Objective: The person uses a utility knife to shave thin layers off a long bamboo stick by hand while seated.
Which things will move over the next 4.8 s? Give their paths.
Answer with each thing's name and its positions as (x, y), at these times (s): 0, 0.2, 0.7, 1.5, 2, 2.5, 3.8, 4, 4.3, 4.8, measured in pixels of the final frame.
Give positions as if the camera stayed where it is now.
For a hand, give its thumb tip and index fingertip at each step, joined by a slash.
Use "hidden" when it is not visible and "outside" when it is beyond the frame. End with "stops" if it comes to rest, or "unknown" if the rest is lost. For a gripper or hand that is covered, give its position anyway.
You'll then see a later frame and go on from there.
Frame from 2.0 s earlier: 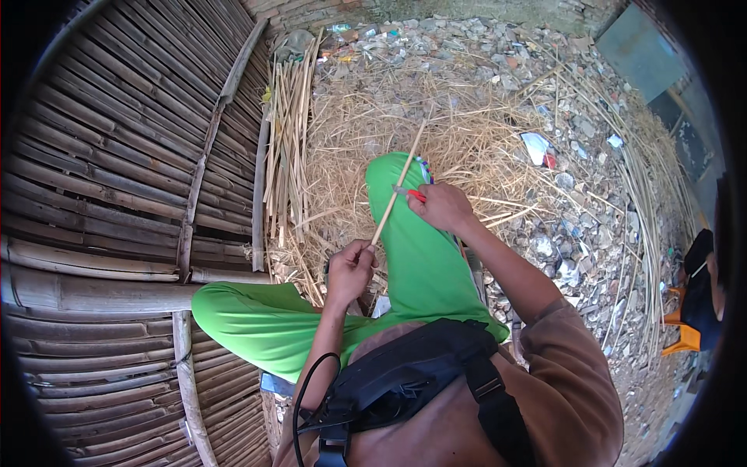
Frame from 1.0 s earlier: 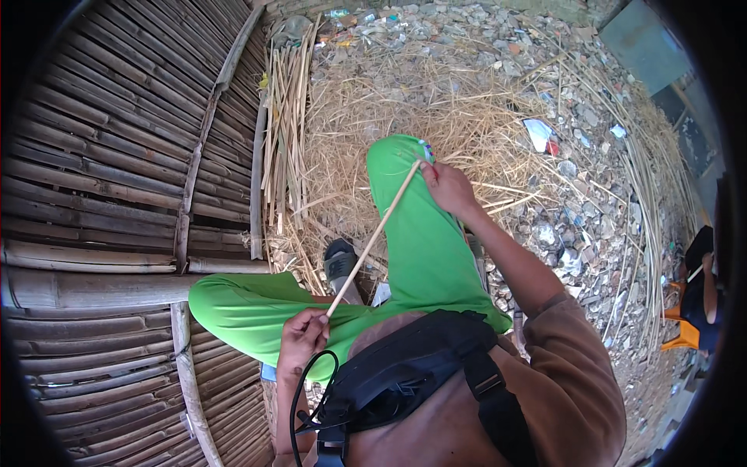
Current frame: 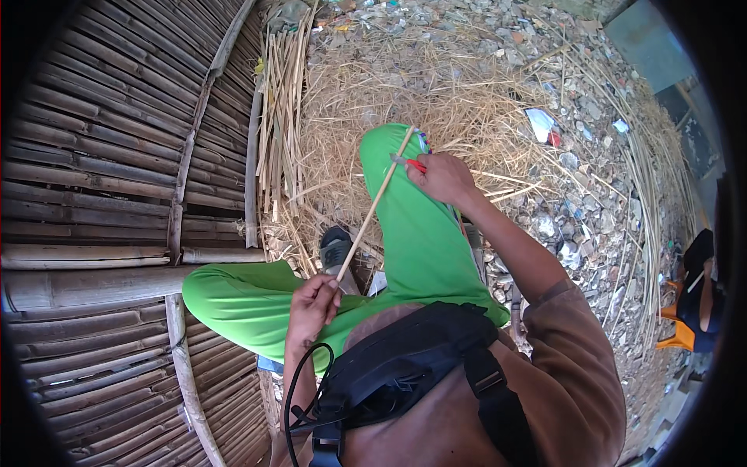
thin bamboo stick: (375, 205) (364, 230) (388, 171) (360, 237) (395, 158) (373, 213) (374, 213) (362, 233) (359, 234) (396, 160)
left hand: (332, 283)/(341, 282) (319, 312)/(327, 311) (359, 247)/(365, 250) (320, 317)/(327, 318) (366, 224)/(375, 231) (331, 295)/(340, 297) (333, 295)/(340, 301) (322, 315)/(331, 318) (323, 310)/(331, 311) (363, 230)/(370, 234)

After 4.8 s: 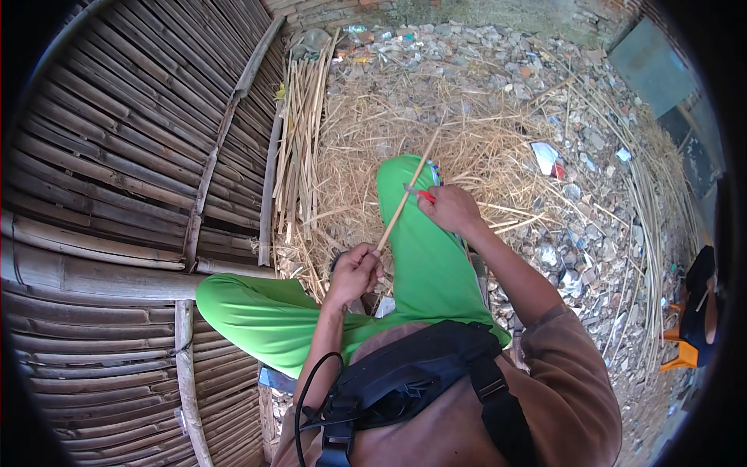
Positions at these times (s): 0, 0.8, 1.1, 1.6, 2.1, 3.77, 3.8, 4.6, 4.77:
red utility knife: (427, 196) (426, 197) (428, 196) (429, 196) (425, 197) (429, 197) (429, 198) (439, 104) (437, 91)
thin bamboo stick: (409, 190) (401, 206) (404, 201) (370, 258) (409, 190) (372, 257) (372, 257) (380, 202) (388, 200)
left hand: (375, 254)/(381, 258) (364, 271)/(372, 278) (368, 265)/(378, 270) (328, 330)/(338, 332) (380, 256)/(388, 259) (328, 330)/(339, 333) (327, 332)/(338, 335) (352, 281)/(370, 281) (356, 278)/(374, 279)
right hand: (421, 198)/(435, 207) (421, 198)/(435, 206) (423, 198)/(437, 207) (423, 196)/(437, 207) (422, 198)/(437, 207) (424, 199)/(438, 208) (424, 199)/(438, 208) (426, 104)/(428, 110) (417, 90)/(415, 101)

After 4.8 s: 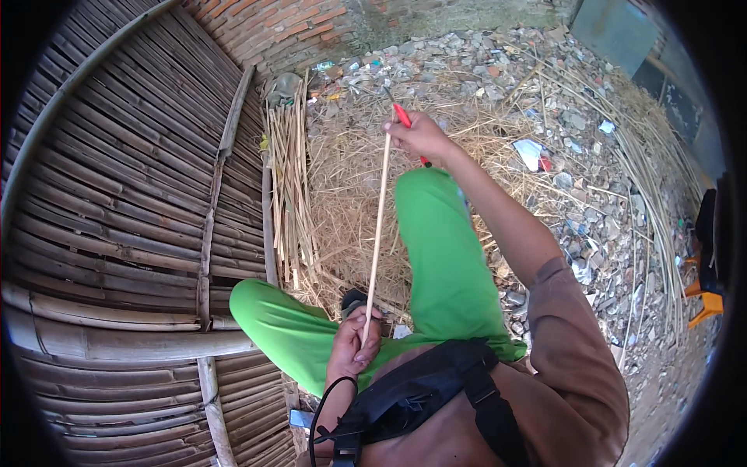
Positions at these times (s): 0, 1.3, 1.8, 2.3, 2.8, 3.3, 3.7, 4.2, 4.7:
red utility knife: (405, 120) (444, 119) (436, 138) (478, 114) (503, 104) (477, 112) (447, 138) (460, 134) (444, 155)
thin bamboo stick: (377, 237) (412, 164) (424, 178) (455, 164) (475, 161) (460, 160) (433, 186) (423, 193) (431, 222)
left hand: (359, 316)/(376, 314) (404, 242)/(419, 240) (427, 185)/(436, 185) (443, 213)/(456, 214) (442, 248)/(456, 238) (438, 275)/(441, 273) (437, 232)/(439, 223) (421, 228)/(429, 222) (428, 195)/(436, 194)
right hand: (385, 123)/(386, 134) (426, 117)/(423, 122) (412, 148)/(421, 155) (454, 108)/(459, 125) (488, 93)/(477, 106) (461, 107)/(452, 120) (426, 145)/(422, 152) (446, 141)/(447, 135) (423, 168)/(431, 168)

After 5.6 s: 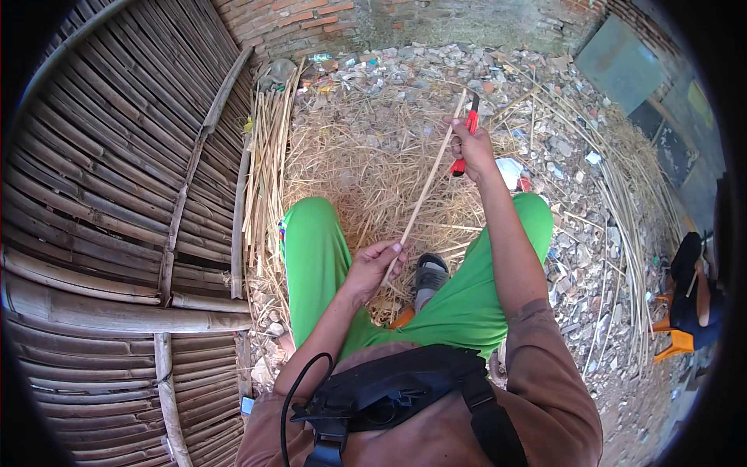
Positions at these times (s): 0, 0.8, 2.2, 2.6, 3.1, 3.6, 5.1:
red utility knife: (472, 126) (447, 131) hidden hidden hidden hidden (424, 106)
thin bamboo stick: (426, 187) (399, 200) (392, 198) (220, 244) (269, 310) (273, 319) hidden
left hand: (397, 245)/(406, 245) (387, 235)/(397, 232) (354, 281)/(356, 272) (243, 304)/(238, 300) (294, 346)/(291, 342) (299, 361)/(295, 359) (328, 240)/(333, 228)
right hand: (452, 120)/(443, 120) (437, 126)/(433, 130) (440, 118)/(443, 125) (450, 121)/(452, 136) (438, 125)/(440, 142) (437, 131)/(440, 147) (403, 101)/(395, 106)

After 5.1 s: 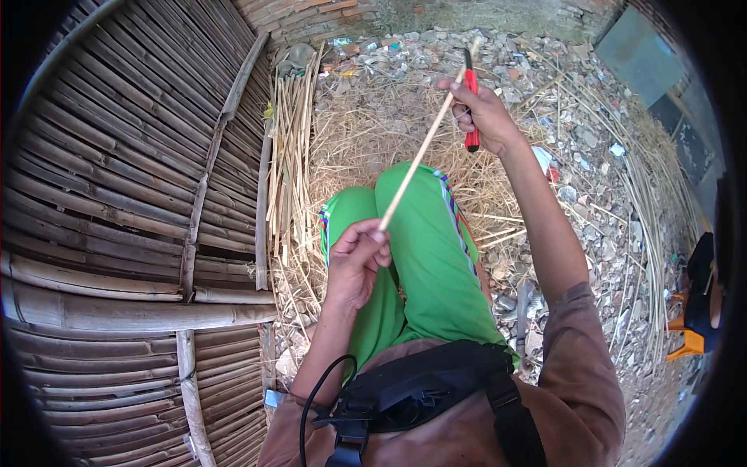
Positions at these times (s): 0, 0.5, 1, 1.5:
red utility knife: (472, 93) (475, 162) (478, 157) (494, 192)
thin bamboo stick: (426, 142) (303, 161) (399, 181) (399, 220)
left hand: (374, 232)/(379, 219) (247, 163)/(262, 153) (402, 210)/(404, 196) (391, 255)/(398, 242)
right hand: (450, 88)/(440, 92) (465, 175)/(466, 179) (469, 156)/(469, 166) (484, 198)/(488, 198)

